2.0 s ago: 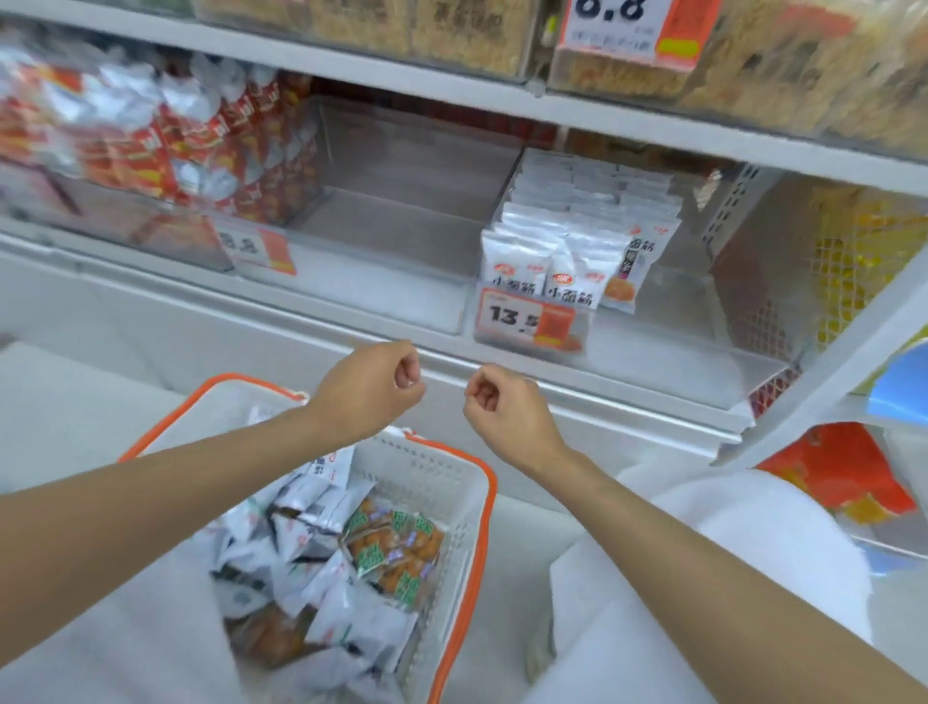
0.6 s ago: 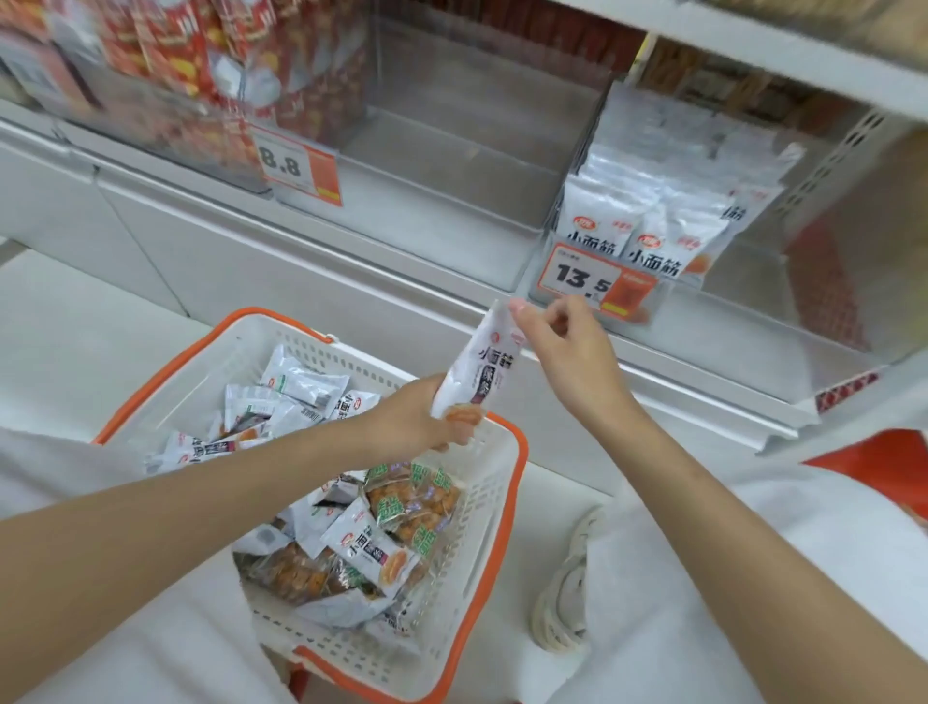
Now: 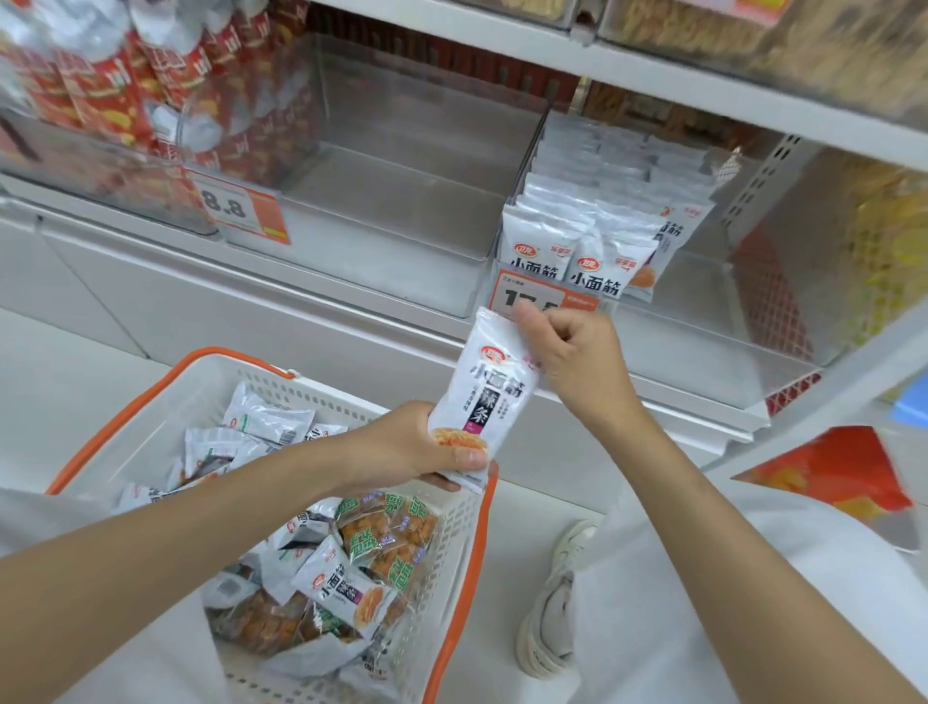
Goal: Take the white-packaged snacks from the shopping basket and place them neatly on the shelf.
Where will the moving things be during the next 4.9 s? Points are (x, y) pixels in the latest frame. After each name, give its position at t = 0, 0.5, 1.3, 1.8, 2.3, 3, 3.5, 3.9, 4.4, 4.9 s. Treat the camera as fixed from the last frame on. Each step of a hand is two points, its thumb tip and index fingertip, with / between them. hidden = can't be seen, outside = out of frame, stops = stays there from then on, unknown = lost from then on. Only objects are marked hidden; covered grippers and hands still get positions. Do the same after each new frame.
white snack packet: (484, 395) (804, 203) (672, 251) stops
white snack packet: hidden hidden hidden hidden hidden hidden (331, 487) (327, 488) (330, 413) (437, 340)
left hand: (488, 460)/(492, 445) (626, 247)/(623, 210) (671, 200)/(664, 201) (676, 206)/(670, 205) (670, 183)/(660, 178) (429, 360)/(422, 361) unknown
right hand: (511, 309)/(536, 361) (745, 237)/(778, 202) (646, 284)/(662, 260) (641, 279)/(646, 274) (659, 293)/(669, 302) (472, 392)/(468, 390) (343, 525)/(340, 505) (343, 507)/(340, 502) (364, 381)/(369, 404) (504, 300)/(483, 312)

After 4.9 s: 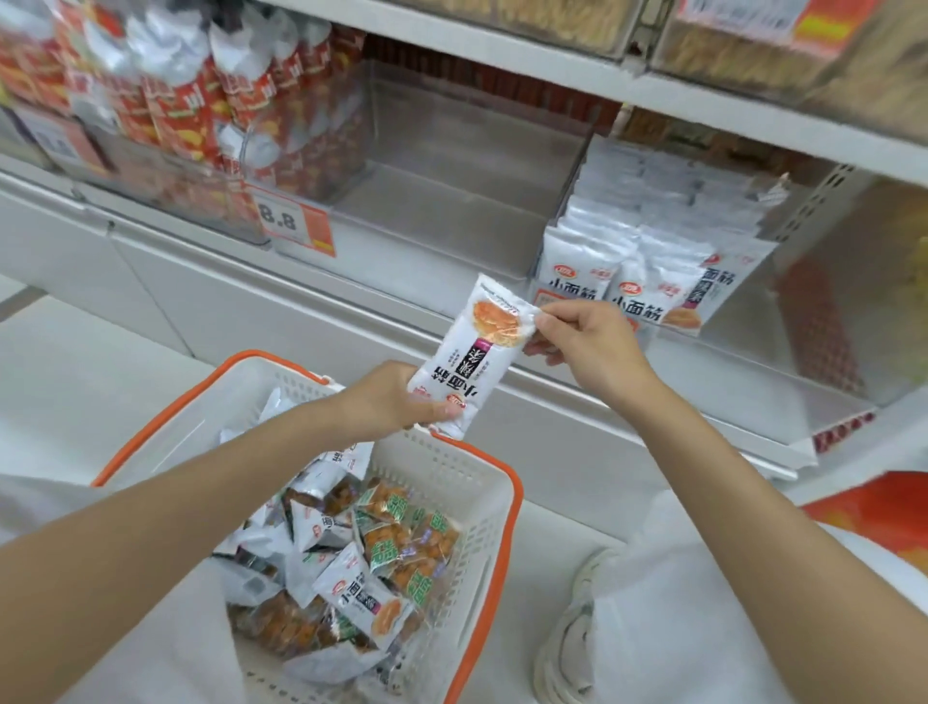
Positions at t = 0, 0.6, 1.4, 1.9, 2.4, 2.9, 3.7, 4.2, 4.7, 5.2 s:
white snack packet: (473, 356) (633, 305) (719, 297) (693, 291) (692, 292) (700, 294) (701, 293) (718, 289) stops
left hand: (460, 412)/(456, 410) (651, 257)/(616, 254) (728, 271)/(701, 258) (700, 245)/(697, 230) (709, 239)/(704, 221) (709, 229)/(701, 227) (673, 222)/(677, 221) (573, 272)/(565, 271) (339, 416)/(346, 423) (275, 447)/(289, 446)
right hand: (541, 319)/(519, 331) (609, 344)/(606, 323) (707, 325)/(715, 320) (658, 332)/(671, 313) (675, 318)/(680, 312) (692, 314)/(700, 319) (713, 307)/(718, 317) (633, 279)/(641, 282) (405, 450)/(401, 450) (324, 546)/(303, 499)

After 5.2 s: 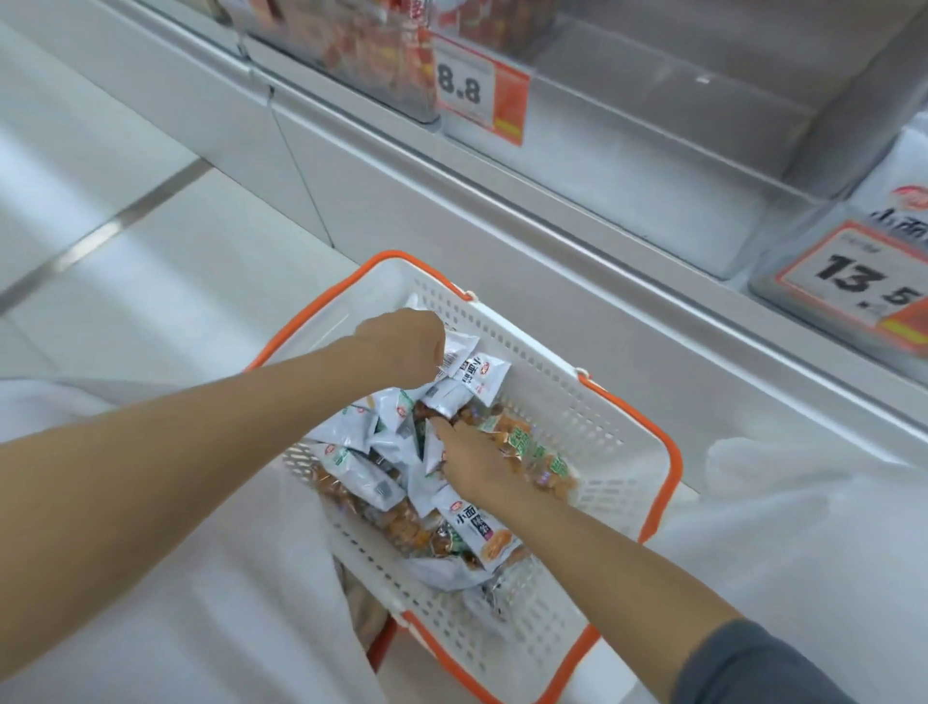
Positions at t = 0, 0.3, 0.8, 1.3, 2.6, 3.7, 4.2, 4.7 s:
white snack packet: (434, 447) (478, 421) (609, 384) (760, 359) outside outside stops
white snack packet: (476, 525) (476, 525) (476, 525) (476, 525) (476, 525) (476, 525) (465, 523) (482, 545)
left hand: (422, 364)/(434, 365) (426, 410)/(407, 384) (643, 421)/(622, 414) (739, 411)/(740, 398) outside (553, 356)/(554, 358) (483, 403)/(492, 389) (457, 421)/(466, 401)
right hand: (448, 464)/(431, 413) (478, 401)/(484, 367) (641, 275)/(681, 344) (839, 212)/(856, 316) outside (616, 388)/(627, 383) (476, 523)/(460, 457) (521, 564)/(491, 503)

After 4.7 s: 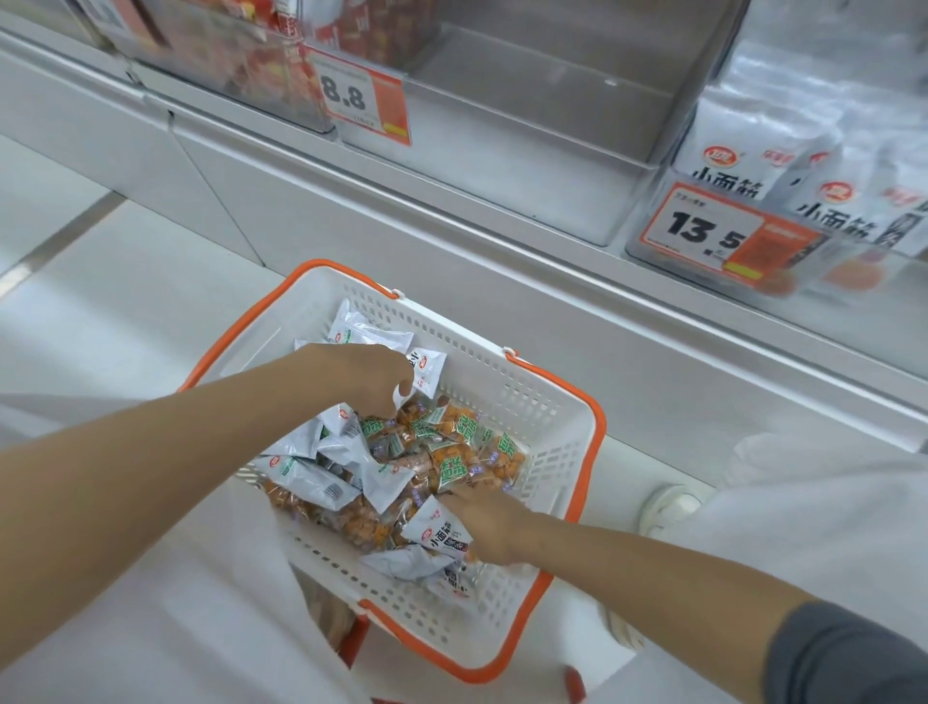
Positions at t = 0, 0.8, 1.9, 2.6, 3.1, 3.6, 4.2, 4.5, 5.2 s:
white snack packet: (439, 530) (493, 404) outside (913, 229) outside outside stops
white snack packet: (380, 479) (380, 479) (380, 479) (380, 479) (380, 479) (380, 479) (377, 479) (375, 463) (532, 358)
left hand: (391, 411)/(400, 392) (451, 447)/(447, 397) outside outside outside (460, 343)/(469, 342) (342, 377)/(354, 368) (341, 400)/(355, 389) (539, 414)/(538, 378)
right hand: (476, 541)/(443, 489) (510, 384)/(551, 392) outside outside outside (520, 372)/(508, 369) (386, 509)/(398, 456) (406, 486)/(411, 490) (568, 304)/(555, 323)

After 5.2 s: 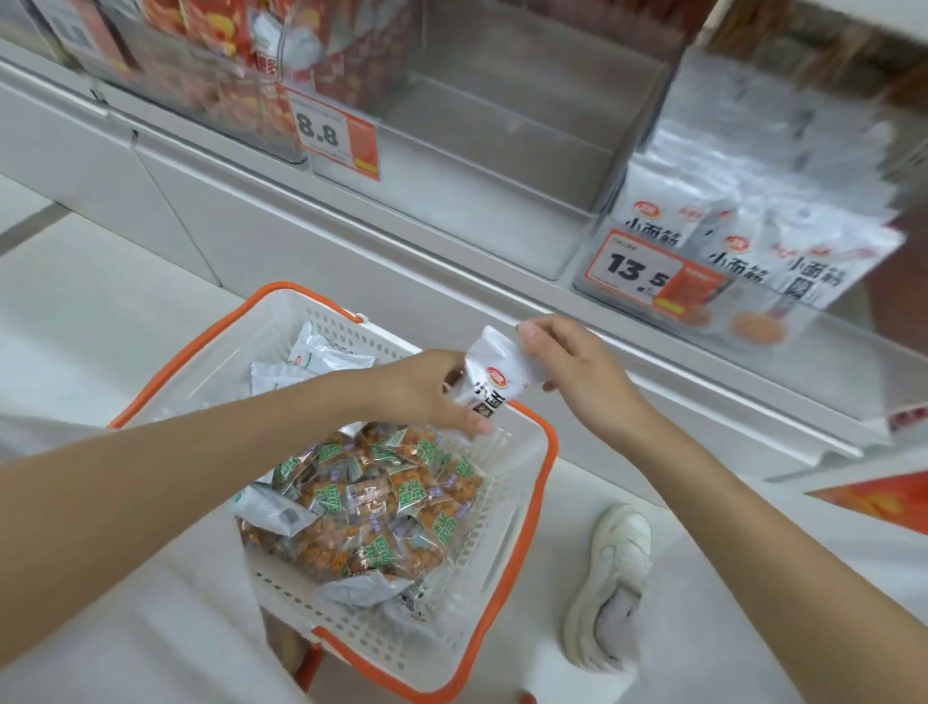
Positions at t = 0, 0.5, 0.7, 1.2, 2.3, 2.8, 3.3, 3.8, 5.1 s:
white snack packet: (490, 380) (589, 361) (615, 355) (854, 223) (779, 300) (777, 316) stops
white snack packet: (364, 589) (364, 589) (364, 589) (364, 589) (364, 589) (364, 589) (364, 589) (352, 593) (517, 365)
left hand: (496, 432)/(495, 399) (586, 392)/(579, 389) (606, 413)/(598, 396) (790, 330)/(782, 283) (836, 233)/(842, 216) (666, 271)/(665, 269) (356, 398)/(359, 399) (343, 443)/(350, 436) (531, 397)/(540, 393)
right hand: (522, 331)/(511, 348) (634, 288)/(631, 316) (662, 277)/(657, 310) (897, 221)/outside (845, 285)/(857, 260) (710, 305)/(706, 292) (435, 483)/(432, 479) (374, 608)/(385, 580) (542, 268)/(561, 311)

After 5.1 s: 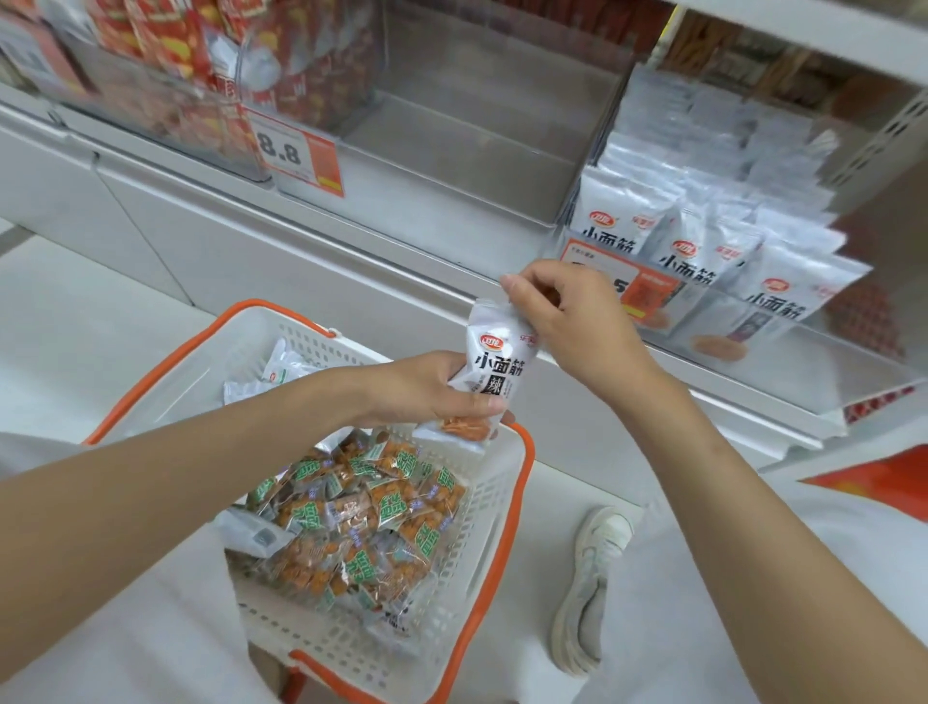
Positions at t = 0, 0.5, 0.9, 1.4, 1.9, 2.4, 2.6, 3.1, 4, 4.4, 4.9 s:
white snack packet: (486, 375) (538, 328) (657, 295) (832, 260) (740, 298) (721, 311) stops
left hand: (499, 406)/(508, 401) (541, 352)/(536, 362) (645, 354)/(635, 330) (854, 251)/(850, 196) (803, 275)/(792, 240) (840, 292)/(813, 199) (832, 282)/(790, 186) (800, 276)/(785, 184) (546, 328)/(537, 324) (361, 418)/(358, 423) (309, 476)/(309, 487)
right hand: (502, 278)/(522, 320) (573, 235)/(610, 302) (690, 305)/(712, 269) (868, 272)/(926, 243) (829, 260)/(795, 297) outside/(859, 232) (831, 203)/(729, 243) (844, 201)/(736, 270) (584, 337)/(579, 340) (441, 453)/(442, 463) (383, 635)/(398, 615)

